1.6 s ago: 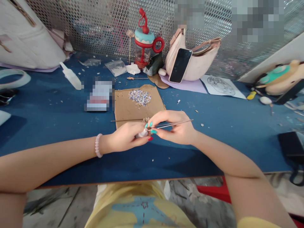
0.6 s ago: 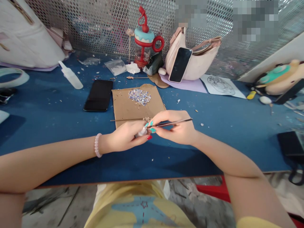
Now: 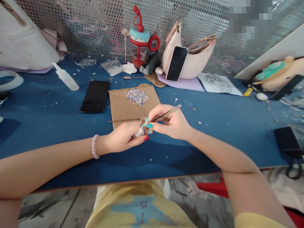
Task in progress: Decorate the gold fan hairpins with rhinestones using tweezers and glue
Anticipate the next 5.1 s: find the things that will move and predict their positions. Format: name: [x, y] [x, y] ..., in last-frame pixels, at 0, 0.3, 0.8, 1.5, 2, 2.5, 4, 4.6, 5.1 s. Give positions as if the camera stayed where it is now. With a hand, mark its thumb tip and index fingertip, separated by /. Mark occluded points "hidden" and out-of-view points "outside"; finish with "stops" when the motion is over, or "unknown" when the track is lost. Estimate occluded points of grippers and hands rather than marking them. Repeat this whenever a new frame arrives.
metal tweezers: [163, 116] [161, 113] [161, 117] [161, 115] [164, 121] [164, 128] [155, 112] [170, 103] [162, 116]
left hand: [147, 135]/[146, 136] [147, 135]/[146, 137] [147, 133]/[144, 136] [147, 132]/[144, 135] [147, 131]/[144, 135] [147, 131]/[145, 134] [146, 132]/[149, 131] stops
right hand: [147, 128]/[149, 122] [148, 125]/[149, 119] [147, 127]/[146, 122] [147, 125]/[148, 122] [147, 124]/[147, 126] [148, 128]/[146, 130] [162, 96]/[142, 96] [161, 89]/[159, 99] [153, 105]/[140, 103]

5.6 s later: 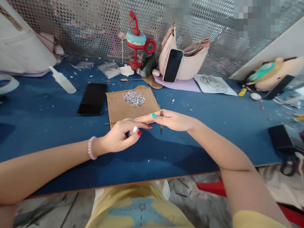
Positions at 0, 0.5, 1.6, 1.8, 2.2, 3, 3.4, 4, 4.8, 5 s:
metal tweezers: [161, 122] [173, 115] [171, 123] [170, 123] [167, 119] [159, 122] [163, 125] [161, 127] [160, 125] [160, 124]
small white glue bottle: [133, 132] [135, 134] [141, 145] [141, 145] [137, 131] [135, 129] [138, 128] stops
left hand: [141, 130]/[149, 129] [141, 136]/[156, 123] [142, 142]/[157, 135] [141, 140]/[157, 134] [141, 131]/[152, 118] [142, 131]/[139, 134] [140, 131]/[141, 133] [142, 131]/[139, 132] stops
right hand: [150, 117]/[134, 122] [169, 84]/[147, 87] [162, 93]/[137, 99] [162, 92]/[137, 98] [161, 91]/[139, 96] [147, 128]/[144, 122] [150, 129]/[147, 131] [152, 131]/[147, 129] [152, 128]/[146, 129] [152, 127]/[145, 128]

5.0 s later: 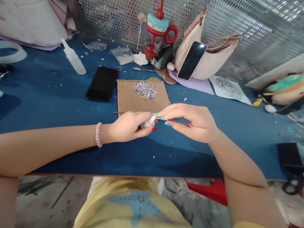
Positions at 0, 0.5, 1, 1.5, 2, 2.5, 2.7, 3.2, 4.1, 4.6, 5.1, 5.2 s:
metal tweezers: [177, 122] [182, 116] [182, 116] [179, 116] [177, 115] [180, 118] [180, 118] [182, 115] [184, 115] [189, 112] [185, 119] [185, 123]
small white glue bottle: [149, 122] [149, 124] [149, 124] [149, 126] [148, 125] [147, 122] [147, 121] [147, 120] [148, 124] [149, 125] [148, 130] [148, 132]
left hand: [154, 126]/[148, 127] [154, 129]/[151, 127] [154, 128]/[152, 126] [154, 130]/[149, 129] [153, 129]/[149, 128] [152, 125]/[150, 126] [152, 125]/[149, 126] [153, 124]/[149, 126] [153, 127]/[153, 126] [153, 130]/[153, 126] [157, 137]/[152, 130] [157, 138]/[152, 132]
right hand: [166, 123]/[159, 123] [168, 118]/[165, 118] [171, 122]/[166, 110] [168, 119]/[165, 113] [165, 119]/[165, 116] [165, 119]/[161, 119] [165, 119]/[160, 120] [168, 116]/[165, 116] [171, 116]/[165, 106] [174, 112]/[169, 106] [172, 125]/[166, 116] [170, 129]/[163, 122]

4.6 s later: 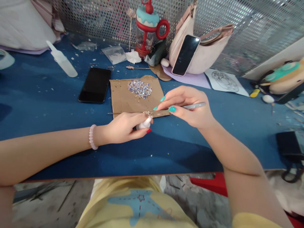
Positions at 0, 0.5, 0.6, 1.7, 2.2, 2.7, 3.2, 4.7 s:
metal tweezers: [181, 108] [177, 116] [178, 120] [176, 116] [175, 110] [175, 104] [178, 91] [190, 86]
small white glue bottle: [144, 124] [144, 129] [143, 131] [144, 131] [145, 129] [145, 130] [144, 130] [146, 133]
left hand: [148, 128]/[149, 125] [153, 135]/[147, 129] [152, 137]/[147, 131] [144, 132]/[147, 133] [145, 130]/[149, 129] [146, 132]/[150, 129] [145, 134]/[150, 131] [146, 137]/[152, 134]
right hand: [166, 109]/[161, 103] [165, 122]/[158, 114] [164, 126]/[157, 120] [166, 122]/[161, 119] [164, 114]/[163, 112] [165, 105]/[164, 103] [170, 89]/[169, 88] [179, 89]/[176, 83]

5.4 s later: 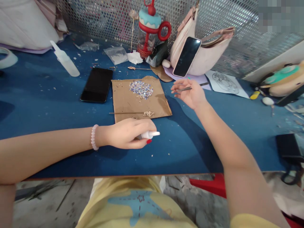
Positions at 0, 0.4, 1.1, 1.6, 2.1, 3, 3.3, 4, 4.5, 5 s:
metal tweezers: [191, 87] [188, 89] [179, 111] [178, 112] [176, 109] [172, 127] [169, 127] [167, 125] [182, 86] [177, 90]
small white glue bottle: [148, 135] [148, 135] [146, 126] [146, 124] [145, 126] stops
left hand: [147, 138]/[153, 135] [147, 139]/[153, 136] [147, 131]/[151, 127] [148, 130]/[150, 128] [148, 130]/[151, 130] stops
right hand: [186, 75]/[176, 84] [188, 72]/[172, 84] [163, 121]/[160, 114] [158, 123]/[155, 121] [159, 121]/[157, 118] [171, 137]/[171, 138] [169, 135]/[169, 137] [169, 133]/[170, 136] [171, 92]/[174, 92] [170, 94]/[170, 92]

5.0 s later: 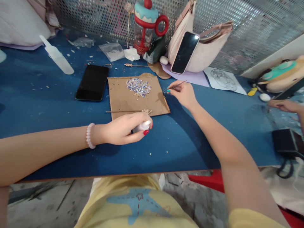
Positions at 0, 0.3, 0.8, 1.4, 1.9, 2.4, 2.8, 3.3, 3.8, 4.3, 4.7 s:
metal tweezers: [175, 87] [174, 89] [173, 91] [174, 90] [174, 86] [177, 105] [176, 113] [179, 123] [179, 129] [179, 124] [179, 122]
right hand: [168, 91]/[168, 89] [168, 90]/[168, 89] [167, 92]/[167, 91] [169, 91]/[168, 90] [171, 85]/[168, 86] [161, 112]/[156, 109] [158, 124]/[154, 122] [159, 126]/[154, 127] [161, 130]/[152, 130] [158, 127]/[151, 123] [158, 124]/[153, 124]

